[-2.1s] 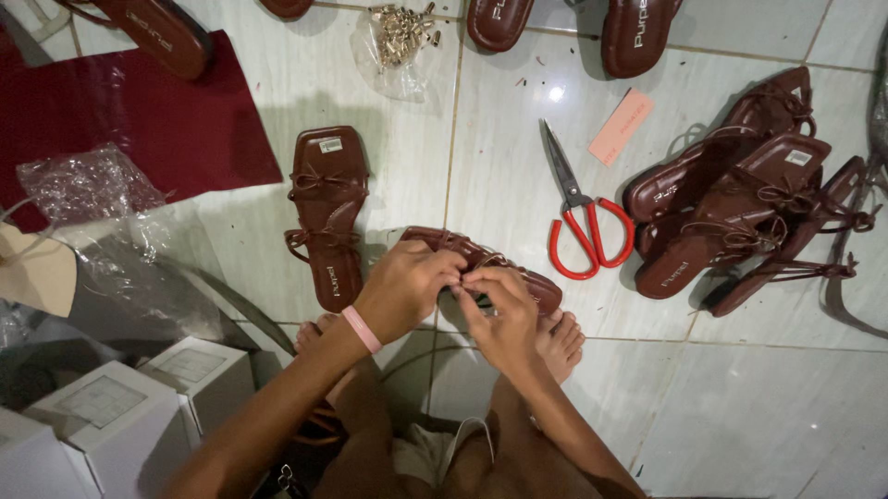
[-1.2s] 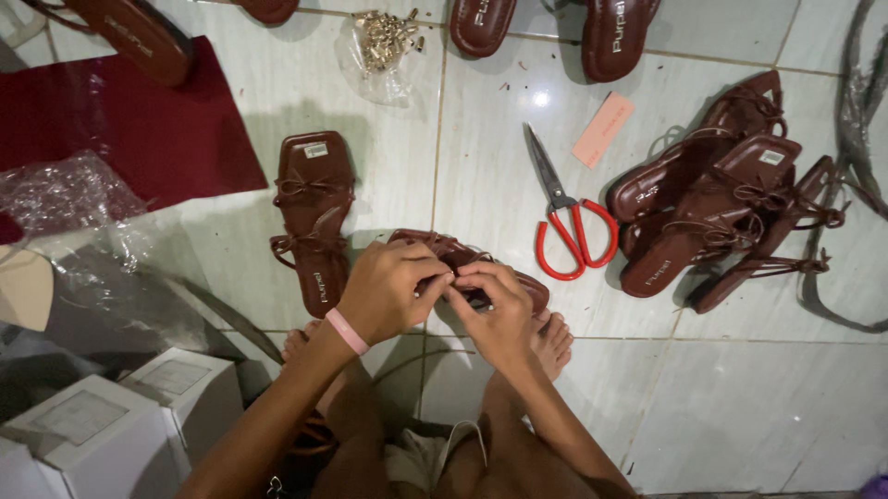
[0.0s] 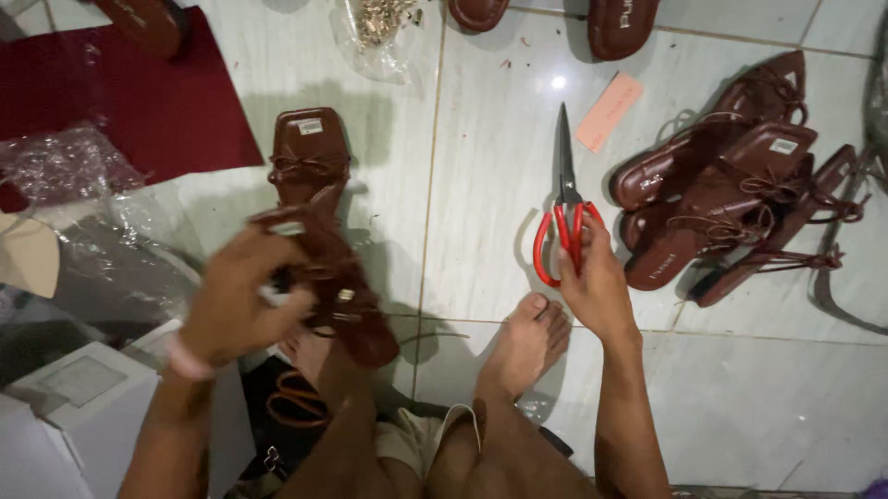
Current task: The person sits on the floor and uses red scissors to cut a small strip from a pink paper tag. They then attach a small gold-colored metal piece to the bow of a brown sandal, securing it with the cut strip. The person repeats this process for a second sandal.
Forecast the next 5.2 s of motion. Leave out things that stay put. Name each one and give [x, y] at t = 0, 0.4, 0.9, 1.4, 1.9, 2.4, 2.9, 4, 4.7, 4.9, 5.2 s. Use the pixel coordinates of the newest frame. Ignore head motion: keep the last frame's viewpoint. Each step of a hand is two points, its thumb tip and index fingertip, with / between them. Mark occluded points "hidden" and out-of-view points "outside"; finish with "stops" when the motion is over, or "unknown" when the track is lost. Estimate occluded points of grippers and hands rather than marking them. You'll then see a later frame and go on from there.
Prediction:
red-handled scissors: [568, 205] [604, 258] [541, 256] [533, 215] [598, 244] [574, 259] [616, 249] [639, 233] [595, 300] [596, 305] [592, 308]
pink paper tag: [608, 112] [608, 112] [608, 112] [428, 173] [444, 201] [546, 233] [556, 201] [606, 236] [601, 188] [604, 195] [599, 197]
brown sandal with bows: [326, 284] [415, 299] [433, 276] stops
left hand: [304, 287]/[306, 272] [406, 275]/[404, 230] [425, 262]/[428, 245] [416, 212]/[404, 145] [404, 194]/[399, 170] [485, 227]/[472, 204] [518, 231]/[514, 203] [543, 263]/[551, 249] [576, 240]/[573, 206] [579, 246]/[577, 208] [581, 250]/[580, 213]
right hand: [557, 248]/[582, 216] [590, 243]/[607, 241] [498, 267]/[537, 266] [498, 227]/[540, 223] [579, 246]/[600, 252] [514, 263]/[545, 280] [549, 265]/[567, 254] [581, 247]/[621, 251] [588, 313]/[539, 295] [569, 315]/[545, 287] [566, 328]/[544, 298]

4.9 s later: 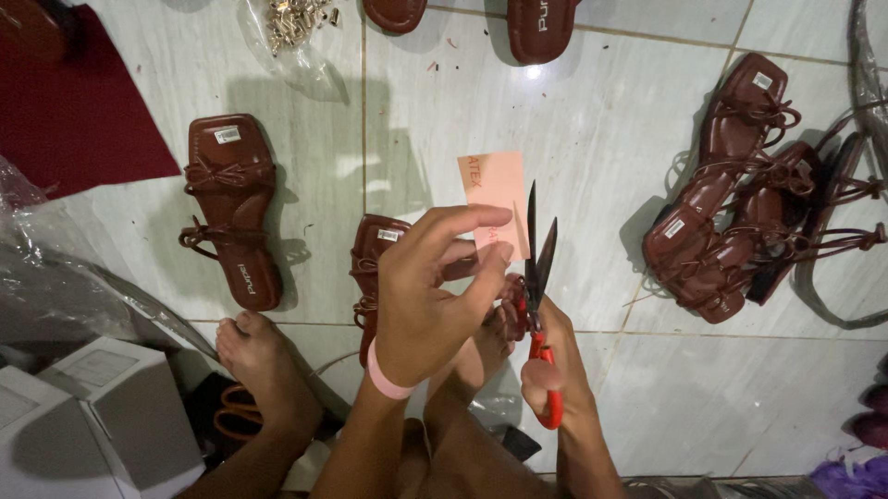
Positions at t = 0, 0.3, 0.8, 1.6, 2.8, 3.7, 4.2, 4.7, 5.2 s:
red-handled scissors: [536, 312] [533, 315] [532, 319] [525, 321] [535, 331] [539, 330] [538, 328] [534, 326] [530, 327]
pink paper tag: [495, 204] [496, 206] [499, 209] [491, 214] [496, 221] [500, 228] [499, 229] [498, 229] [501, 238]
left hand: [505, 253]/[500, 214] [505, 257]/[503, 218] [508, 259]/[509, 223] [500, 266]/[499, 228] [509, 277]/[502, 238] [512, 280]/[508, 245] [516, 277]/[509, 242] [512, 276]/[508, 243] [500, 263]/[496, 228]
right hand: [513, 322]/[496, 291] [511, 334]/[495, 303] [522, 353]/[505, 300] [496, 350]/[507, 312] [502, 360]/[524, 334] [517, 343]/[538, 346] [524, 353]/[538, 345] [518, 343]/[529, 347] [523, 342]/[515, 335]

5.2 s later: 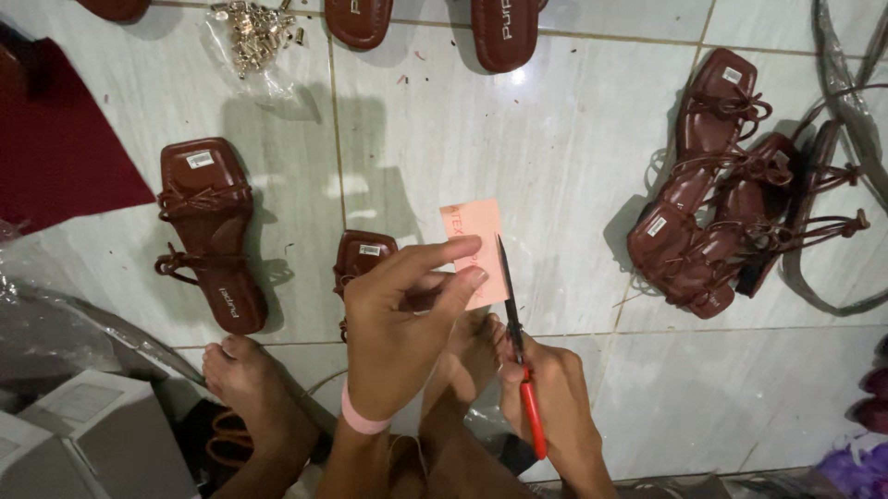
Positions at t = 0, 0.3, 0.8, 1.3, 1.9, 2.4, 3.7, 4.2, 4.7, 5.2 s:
red-handled scissors: [516, 337] [517, 340] [514, 341] [520, 347] [521, 344] [489, 309] [566, 275] [610, 261] [634, 252] [566, 237]
pink paper tag: [476, 252] [479, 262] [481, 267] [495, 284] [498, 292] [470, 256] [409, 168] stops
thin pink paper strip: hidden hidden hidden hidden hidden hidden [486, 254] [524, 282] [528, 271] [520, 259]
left hand: [476, 277]/[470, 243] [480, 291]/[477, 255] [482, 293]/[479, 258] [494, 305]/[494, 276] [494, 311]/[497, 286] [471, 262]/[470, 246] [487, 262]/[489, 242] [513, 302]/[520, 280] [472, 270]/[481, 255] [424, 188]/[379, 163]
right hand: [510, 352]/[502, 345] [513, 357]/[501, 354] [503, 359]/[497, 354] [508, 362]/[501, 369] [509, 354]/[501, 364] [483, 305]/[480, 338] [552, 279]/[554, 307] [543, 263]/[581, 278] [562, 246]/[601, 263] [534, 239]/[551, 259]

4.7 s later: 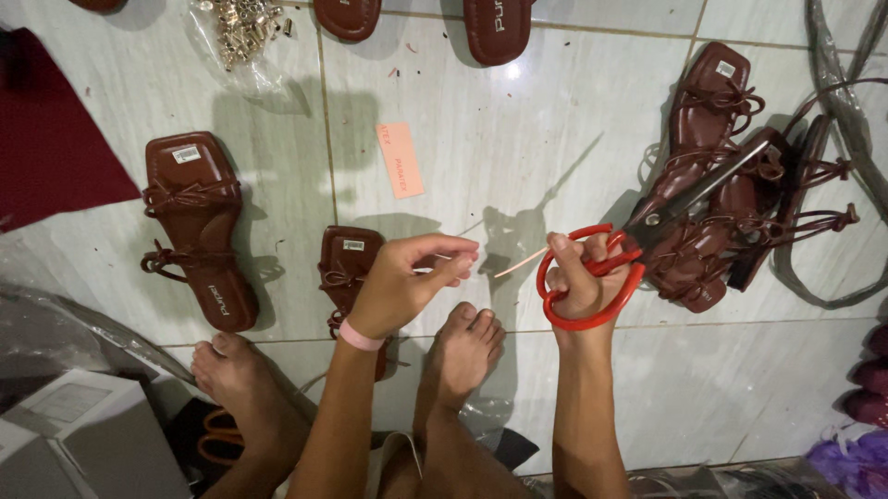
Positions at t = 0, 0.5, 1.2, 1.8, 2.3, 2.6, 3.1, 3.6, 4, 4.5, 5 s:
red-handled scissors: [627, 243] [560, 228] [595, 274] [570, 276] [527, 305] [521, 310] [524, 322] stops
pink paper tag: [400, 159] [406, 158] [427, 171] [452, 184] [491, 196] [495, 205] [501, 214] [498, 218] [498, 219] [494, 218] [501, 225]
thin pink paper strip: [522, 263] [513, 250] [503, 233] stops
left hand: [465, 262]/[474, 247] [416, 180]/[370, 155] [423, 195]/[418, 171] [474, 205]/[468, 185] [489, 229]/[489, 202] [499, 249]/[493, 216] [505, 252]/[502, 223] [500, 258]/[497, 230] [501, 259]/[498, 230] [505, 264]/[498, 228] [508, 269]/[503, 228]
right hand: [556, 238]/[595, 254] [527, 231]/[544, 251] [600, 297]/[551, 262] [542, 287]/[541, 274] [548, 338]/[497, 289] [539, 359]/[483, 293] [504, 317]/[489, 298] [521, 371]/[499, 309] [510, 354]/[503, 315] [513, 343]/[502, 333] [513, 341]/[505, 326]

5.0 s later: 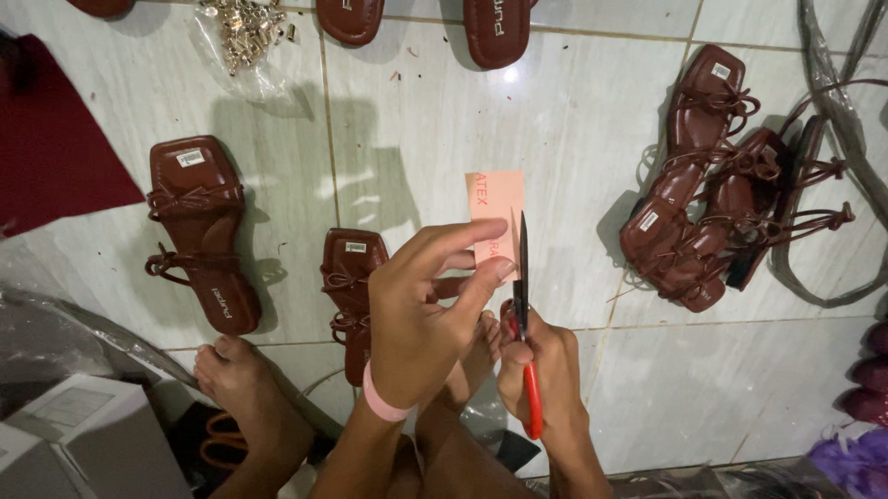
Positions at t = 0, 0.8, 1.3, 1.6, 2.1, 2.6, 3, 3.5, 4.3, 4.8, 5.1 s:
red-handled scissors: [523, 319] [512, 317] [518, 323] [513, 320] [506, 311] [503, 299] [553, 301] [564, 305] [579, 300] [588, 250] [586, 226]
pink paper tag: [495, 223] [486, 234] [496, 253] [493, 257] [487, 252] [396, 173] [393, 155] stops
thin pink paper strip: hidden hidden hidden hidden hidden [544, 108] [554, 94] [533, 102] [536, 214] [512, 269] [523, 258]
left hand: [504, 267]/[497, 226] [481, 239]/[482, 206] [494, 261]/[498, 230] [495, 266]/[497, 232] [486, 258]/[488, 229] [396, 168]/[394, 145] [517, 123]/[518, 95] [496, 137]/[504, 124] [505, 228]/[511, 223] [494, 277]/[497, 271] [392, 176]/[359, 148]
right hand: [511, 339]/[503, 325] [499, 325]/[496, 330] [511, 336]/[495, 339] [507, 332]/[491, 337] [501, 312]/[491, 331] [503, 298]/[491, 326] [522, 308]/[536, 317] [522, 322]/[537, 300] [561, 303]/[537, 306] [529, 245]/[547, 255] [549, 219]/[560, 235]

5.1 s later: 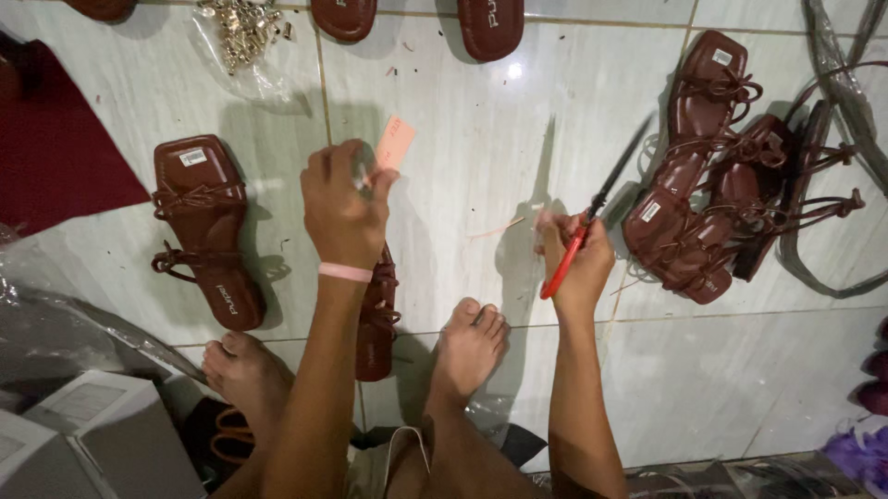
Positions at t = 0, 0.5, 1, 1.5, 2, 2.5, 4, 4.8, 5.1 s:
red-handled scissors: [587, 222] [622, 255] [518, 292] [518, 298] [520, 302] [518, 310] stops
pink paper tag: [393, 148] [395, 161] [481, 181] [492, 192] [496, 199] [489, 202] stops
thin pink paper strip: [518, 251] [542, 222] stops
left hand: [391, 174]/[357, 147] [402, 176]/[378, 148] [491, 214]/[488, 180] [502, 231]/[497, 191] [505, 238]/[500, 200] stops
right hand: [549, 216]/[561, 231] [631, 257]/[590, 273] [519, 317]/[494, 291] [509, 321]/[489, 287] [512, 312]/[502, 291] [494, 334]/[503, 304] [495, 338]/[500, 311] stops

